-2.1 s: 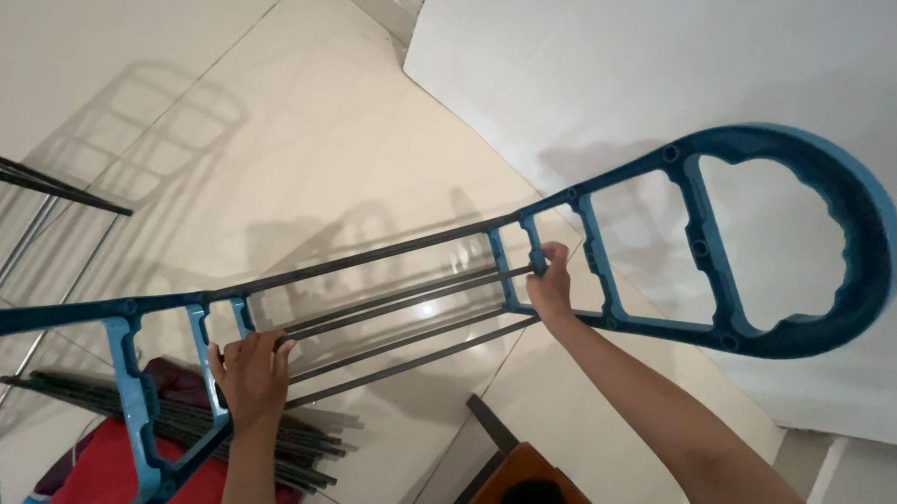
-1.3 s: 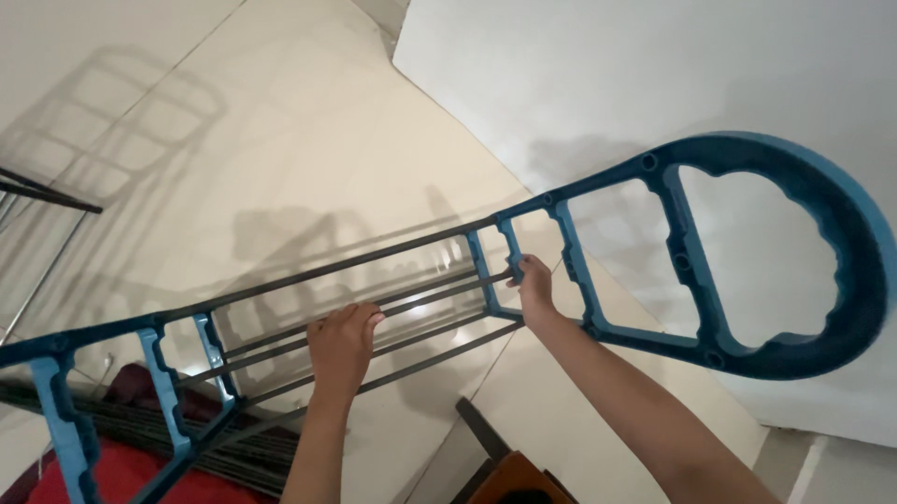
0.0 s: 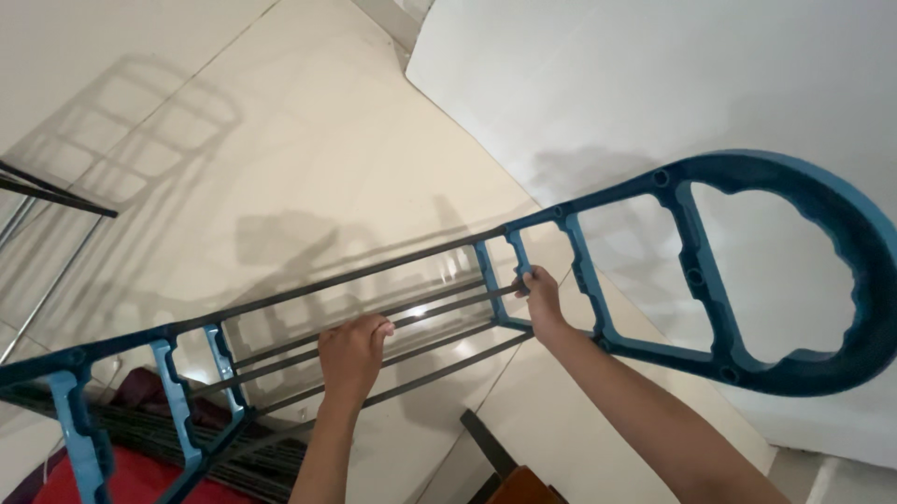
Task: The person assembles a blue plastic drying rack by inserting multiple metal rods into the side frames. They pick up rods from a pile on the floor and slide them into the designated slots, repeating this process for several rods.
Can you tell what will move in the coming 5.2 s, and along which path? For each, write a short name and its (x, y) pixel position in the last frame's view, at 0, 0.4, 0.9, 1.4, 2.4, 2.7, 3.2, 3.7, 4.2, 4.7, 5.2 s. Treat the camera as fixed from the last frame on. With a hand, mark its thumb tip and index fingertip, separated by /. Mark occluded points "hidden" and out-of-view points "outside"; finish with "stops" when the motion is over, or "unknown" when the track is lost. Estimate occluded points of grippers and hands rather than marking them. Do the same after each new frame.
left hand: (389, 322)/(389, 324) (387, 320)/(386, 325) (388, 318)/(385, 324) (387, 320)/(388, 323) (283, 368)/(266, 353) (252, 376)/(236, 369) (255, 375)/(238, 372) (256, 373)/(243, 369) (263, 372)/(248, 363) (323, 349)/(314, 336) (326, 349)/(318, 341)
right hand: (526, 272)/(516, 271) (517, 277)/(516, 268) (510, 283)/(520, 266) (511, 279)/(523, 266) (398, 337)/(402, 319) (395, 331)/(409, 316) (396, 330)/(412, 315) (453, 306)/(454, 298) (466, 299)/(460, 288) (465, 297)/(460, 285) (509, 292)/(514, 248)

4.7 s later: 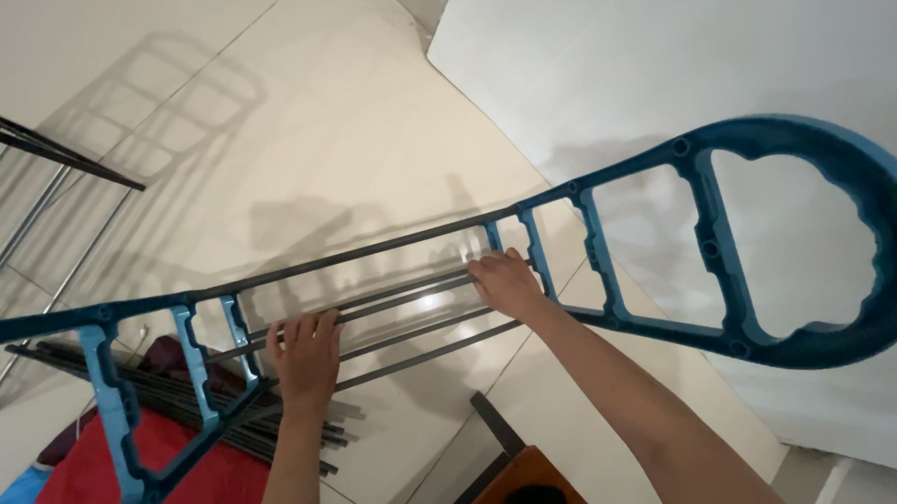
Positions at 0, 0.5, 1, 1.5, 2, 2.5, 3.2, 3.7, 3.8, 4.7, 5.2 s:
blue plastic rack with dark rods: (376, 294) (378, 292) (378, 293) (380, 294) (378, 296) (385, 295) (372, 309) (377, 307) (375, 309) (370, 311) (367, 315)
dark metal rod: (371, 309) (374, 312) (374, 311) (377, 313) (376, 315) (383, 313) (359, 333) stops
left hand: (339, 327)/(331, 314) (341, 328)/(335, 319) (341, 329)/(336, 319) (348, 329)/(344, 321) (347, 329)/(348, 325) (356, 328)/(355, 323) (440, 307)/(443, 296) (433, 311)/(452, 286) stops
right hand: (478, 283)/(474, 271) (523, 279)/(528, 235) (522, 270)/(541, 250) (529, 265)/(541, 251) (506, 268)/(535, 259) (526, 265)/(543, 264) (508, 342)/(491, 318) (526, 310)/(542, 263) (519, 297)/(537, 254) (517, 289)/(524, 264) (519, 301)/(523, 267)

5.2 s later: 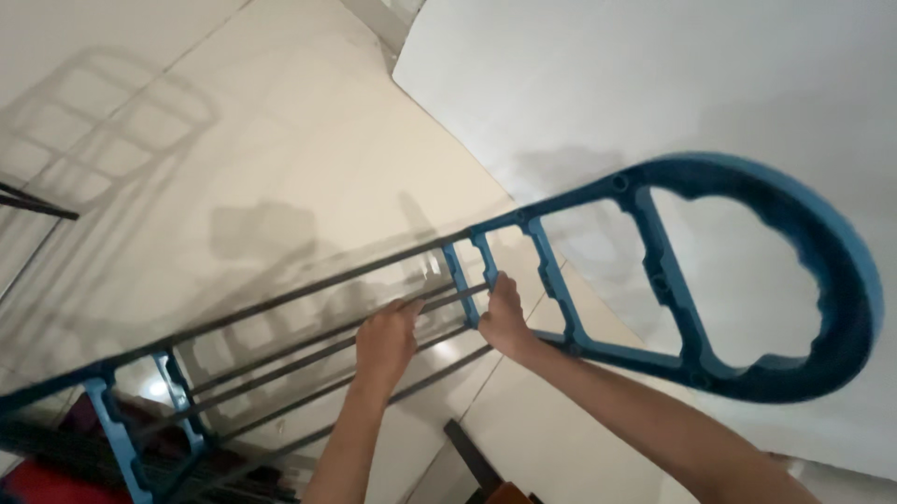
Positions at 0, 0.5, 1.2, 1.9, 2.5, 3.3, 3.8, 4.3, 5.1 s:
dark metal rod: (320, 356) (323, 364) (338, 342) (355, 337) (393, 333) (394, 334) stops
left hand: (406, 324)/(422, 304) (416, 328)/(430, 308) (341, 349)/(349, 320) (177, 422)/(117, 416) (191, 409)/(187, 385) (206, 398)/(197, 392) (209, 412)/(154, 387) (210, 398)/(190, 389) (215, 383)/(196, 386)
right hand: (494, 312)/(497, 276) (492, 311)/(494, 284) (481, 294)/(492, 246) (326, 363)/(330, 348) (211, 404)/(216, 399) (219, 403)/(226, 403) (251, 403)/(264, 393) (248, 392)/(267, 383) (260, 394)/(268, 385)

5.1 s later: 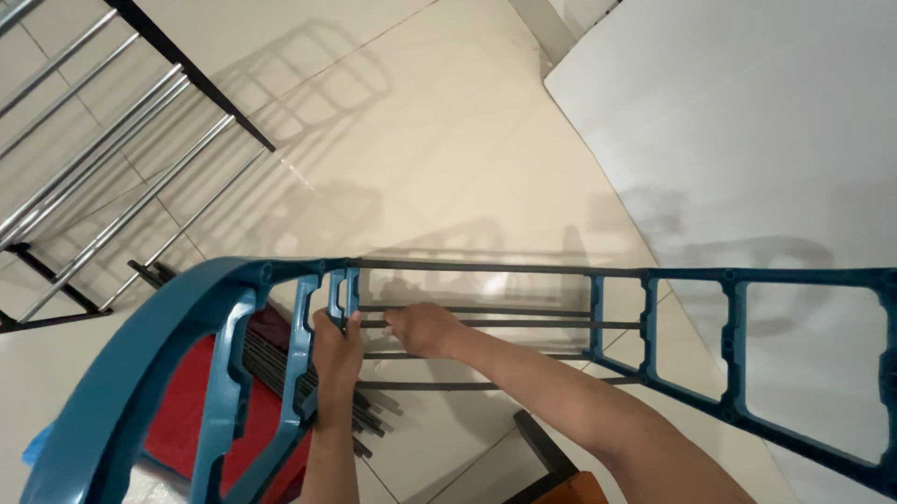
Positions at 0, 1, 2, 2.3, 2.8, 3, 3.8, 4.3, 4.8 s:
blue plastic rack with dark rods: (474, 311) (491, 317) (494, 316) (489, 315) (481, 313) stops
left hand: (357, 314)/(336, 312) (372, 324)/(337, 304) (372, 392)/(356, 360) (367, 387)/(369, 372) (370, 387)/(368, 373) (370, 393)/(369, 382) (403, 400)/(392, 395) (349, 329)/(349, 319) (342, 330)/(351, 319)
right hand: (393, 334)/(396, 329) (419, 342)/(410, 321) (658, 385)/(652, 360) (647, 388)/(652, 355) (648, 381)/(645, 360) (650, 385)/(648, 364) (519, 328)/(508, 307) (492, 329)/(488, 328) (490, 330)/(484, 326)

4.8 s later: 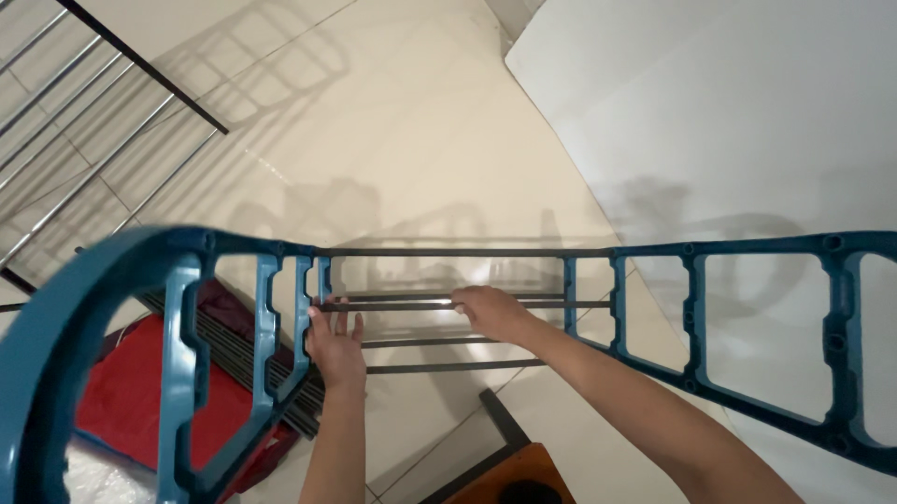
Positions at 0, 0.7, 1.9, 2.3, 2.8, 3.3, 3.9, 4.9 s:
left hand: (311, 314)/(320, 302) (307, 309)/(321, 301) (319, 312)/(313, 291) (310, 310)/(293, 296) (346, 307)/(289, 278) (357, 311)/(335, 300) (369, 308)/(340, 307) (355, 274)/(285, 252)
right hand: (461, 310)/(455, 307) (461, 311)/(457, 308) (456, 306)/(453, 301) (458, 307)/(454, 304) (461, 309)/(456, 306) (540, 288)/(541, 269) (584, 294)/(599, 306) (586, 273)/(606, 261)

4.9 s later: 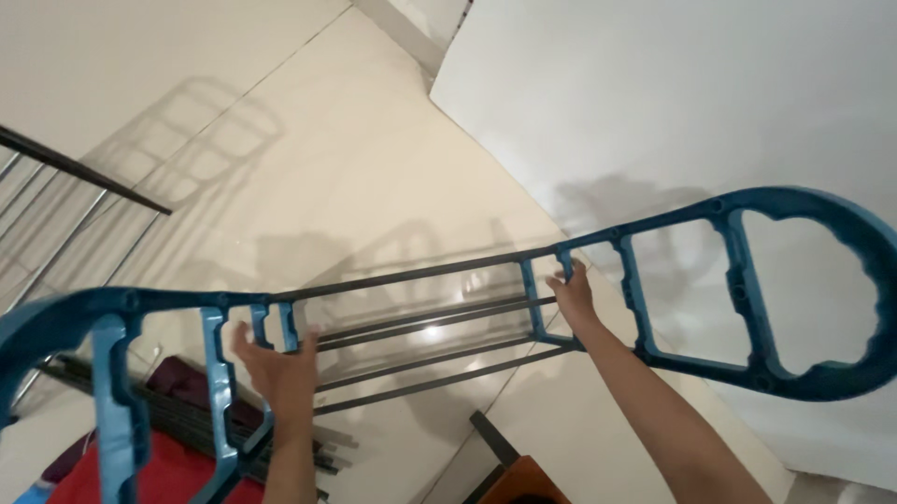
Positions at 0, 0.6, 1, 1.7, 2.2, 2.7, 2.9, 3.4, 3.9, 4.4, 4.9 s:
blue plastic rack with dark rods: (421, 316) (420, 321) (420, 325) (408, 317) (404, 321) (403, 319) (405, 317) (402, 319) (404, 321) (406, 325) (402, 311)
left hand: (315, 327)/(241, 320) (288, 295)/(258, 303) (280, 307)/(259, 312) (289, 307)/(242, 309) (280, 313)/(245, 318) (282, 317)/(212, 327) (294, 356)/(220, 359) (264, 372)/(235, 362) (301, 371)/(228, 367) (295, 360)/(227, 377) (280, 338)/(210, 342)
right hand: (549, 277)/(567, 261) (547, 256)/(553, 260) (541, 261)/(548, 266) (515, 247)/(536, 235) (515, 250)/(536, 239) (530, 252)/(534, 248) (552, 278)/(553, 260) (546, 291)/(542, 287) (538, 296)/(548, 295) (535, 295)/(553, 295) (537, 293)/(550, 283)

